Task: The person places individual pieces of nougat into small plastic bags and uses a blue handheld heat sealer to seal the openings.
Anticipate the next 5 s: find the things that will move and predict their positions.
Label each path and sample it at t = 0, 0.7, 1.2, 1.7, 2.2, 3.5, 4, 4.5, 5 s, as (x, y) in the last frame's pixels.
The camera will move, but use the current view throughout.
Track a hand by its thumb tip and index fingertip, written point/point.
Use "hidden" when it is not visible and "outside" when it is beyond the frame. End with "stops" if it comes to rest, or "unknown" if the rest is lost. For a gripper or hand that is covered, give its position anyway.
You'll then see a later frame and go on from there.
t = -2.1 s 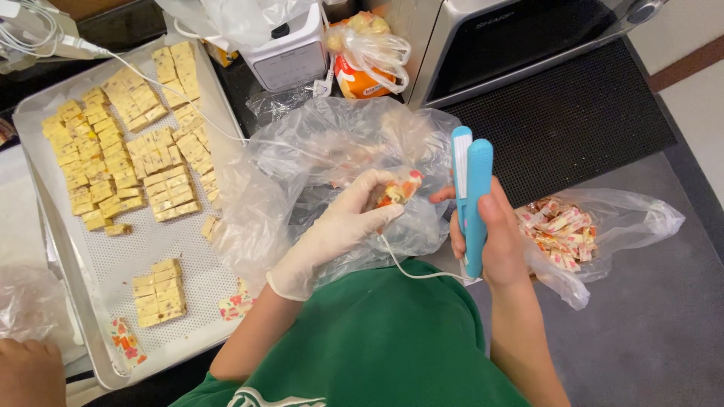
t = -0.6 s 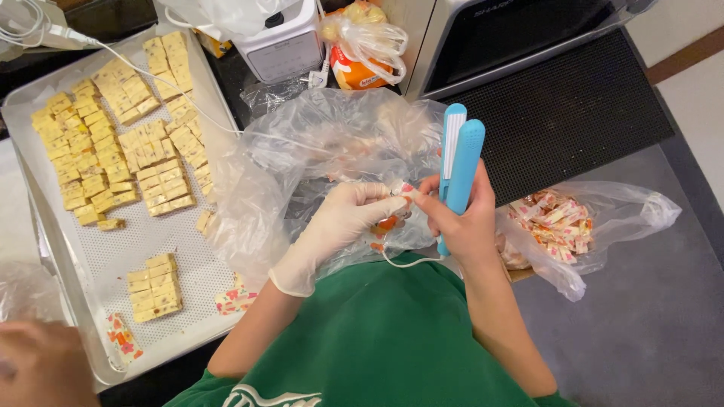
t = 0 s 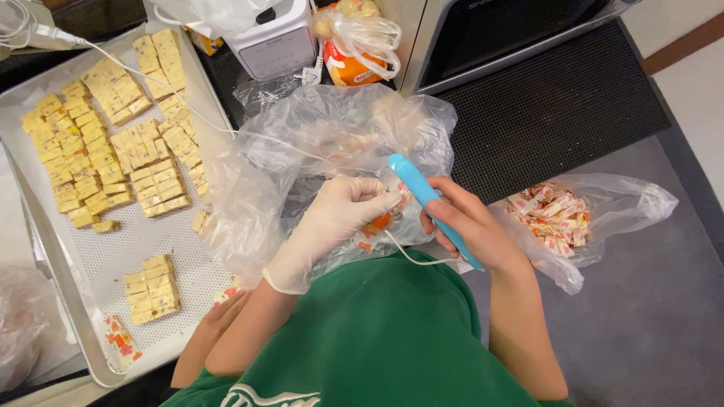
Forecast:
blue handheld heat sealer: (434, 210) (436, 209) (431, 214) (437, 215) (639, 263) (619, 252) (584, 215) (462, 179) (454, 189)
nougat in patterned wrapper: (382, 216) (380, 215) (379, 223) (389, 217) (639, 232) (620, 227) hidden hidden hidden
nougat in patterned wrapper: hidden hidden hidden hidden hidden (328, 209) (376, 198) (400, 199) (389, 198)
left hand: (401, 205)/(399, 211) (400, 203)/(394, 209) (407, 224)/(402, 222) (412, 218)/(405, 206) (357, 191)/(346, 183) (327, 207)/(334, 210) (376, 191)/(392, 190) (412, 209)/(407, 202) (406, 197)/(404, 198)
right hand: (432, 201)/(412, 191) (431, 203)/(416, 189) (423, 208)/(409, 197) (433, 201)/(422, 190) (671, 253)/(647, 249) (648, 244)/(621, 239) (607, 206)/(569, 196) (421, 196)/(448, 148) (445, 190)/(439, 163)

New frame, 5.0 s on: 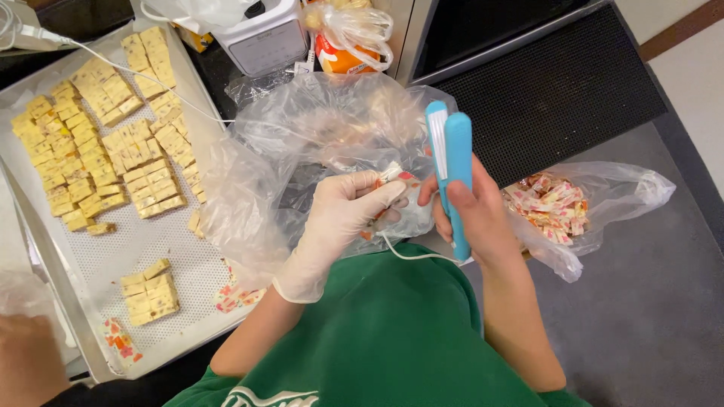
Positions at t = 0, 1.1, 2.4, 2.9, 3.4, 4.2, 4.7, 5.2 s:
blue handheld heat sealer: (452, 179) (434, 211) (622, 247) (581, 198) (455, 185) (440, 178) (412, 193) (431, 187)
nougat in patterned wrapper: (387, 190) (389, 201) (624, 221) hidden hidden hidden hidden hidden
nougat in patterned wrapper: hidden hidden (315, 199) (359, 179) (388, 191) (387, 206) (370, 220) (376, 222)
left hand: (404, 188)/(402, 189) (412, 202)/(405, 205) (314, 207)/(310, 208) (373, 192)/(372, 168) (381, 213)/(388, 158) (403, 229)/(401, 208) (395, 219)/(396, 201) (394, 219)/(396, 217)
right hand: (443, 179)/(436, 152) (425, 193)/(413, 194) (663, 236)/(624, 235) (623, 185)/(561, 170) (413, 208)/(436, 158) (418, 219)/(430, 160) (398, 226)/(399, 176) (401, 219)/(415, 164)

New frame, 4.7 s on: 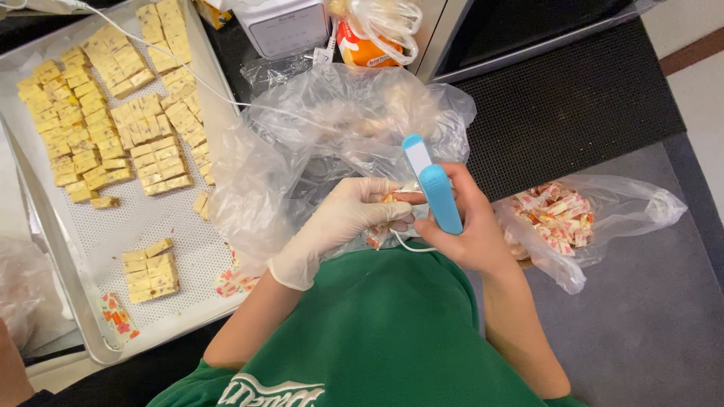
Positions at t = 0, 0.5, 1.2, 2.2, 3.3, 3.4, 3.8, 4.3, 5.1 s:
blue handheld heat sealer: (434, 189) (456, 184) (448, 198) (441, 205) (641, 259) (637, 258) (654, 260) (642, 230) (492, 149)
nougat in patterned wrapper: (388, 213) (394, 215) (396, 176) (396, 185) (644, 229) (643, 228) (660, 235) hidden hidden
large clear plastic bag: (342, 154) (342, 154) (342, 154) (342, 154) (358, 146) (354, 147) (352, 155) (352, 160) (352, 173)
left hand: (414, 213)/(415, 196) (413, 213)/(414, 211) (408, 184)/(401, 181) (411, 196)/(405, 188) (363, 133)/(345, 130) (363, 133)/(340, 117) (347, 140)/(344, 127) (379, 159)/(376, 129) (341, 194)/(338, 168)
right hand: (417, 221)/(423, 170) (421, 214)/(441, 159) (444, 185)/(432, 179) (427, 185)/(415, 189) (687, 255)/(643, 246) (685, 255)/(642, 247) (704, 261)/(657, 247) (689, 227)/(631, 211) (463, 155)/(488, 143)

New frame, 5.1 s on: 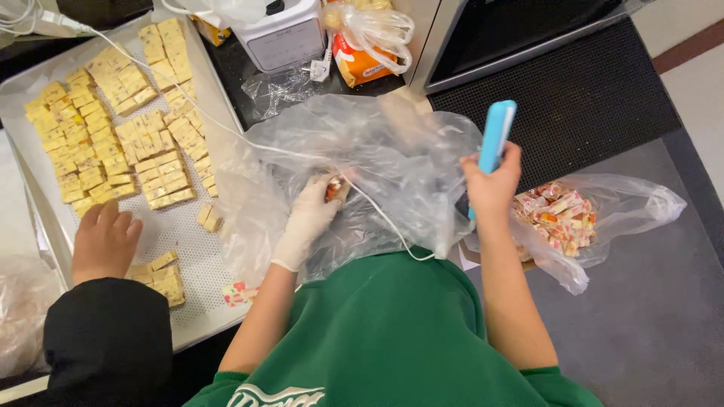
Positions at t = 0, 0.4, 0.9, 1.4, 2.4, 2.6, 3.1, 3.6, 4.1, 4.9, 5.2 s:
blue handheld heat sealer: (491, 153) (501, 156) (431, 193) (429, 199) (429, 162) (429, 176) (416, 195) (418, 197) (417, 197) (611, 244) (612, 238)
nougat in patterned wrapper: (336, 188) (316, 187) (383, 222) (378, 213) (384, 189) (367, 177) (373, 178) (372, 180) (384, 189) (616, 223) hidden
left hand: (343, 202)/(339, 176) (333, 210)/(318, 179) (387, 237)/(389, 217) (391, 229)/(387, 205) (387, 190)/(386, 200) (374, 178)/(371, 189) (381, 177)/(378, 193) (380, 185)/(378, 186) (387, 197)/(389, 194) (336, 171)/(327, 176) (334, 163)/(329, 130)
right hand: (463, 160)/(486, 147) (469, 160)/(494, 147) (412, 232)/(414, 189) (415, 233)/(413, 200) (399, 194)/(415, 160) (405, 188)/(411, 164) (414, 179)/(391, 178) (411, 181)/(394, 182) (412, 181)/(395, 181) (639, 240)/(619, 238) (644, 235)/(612, 227)

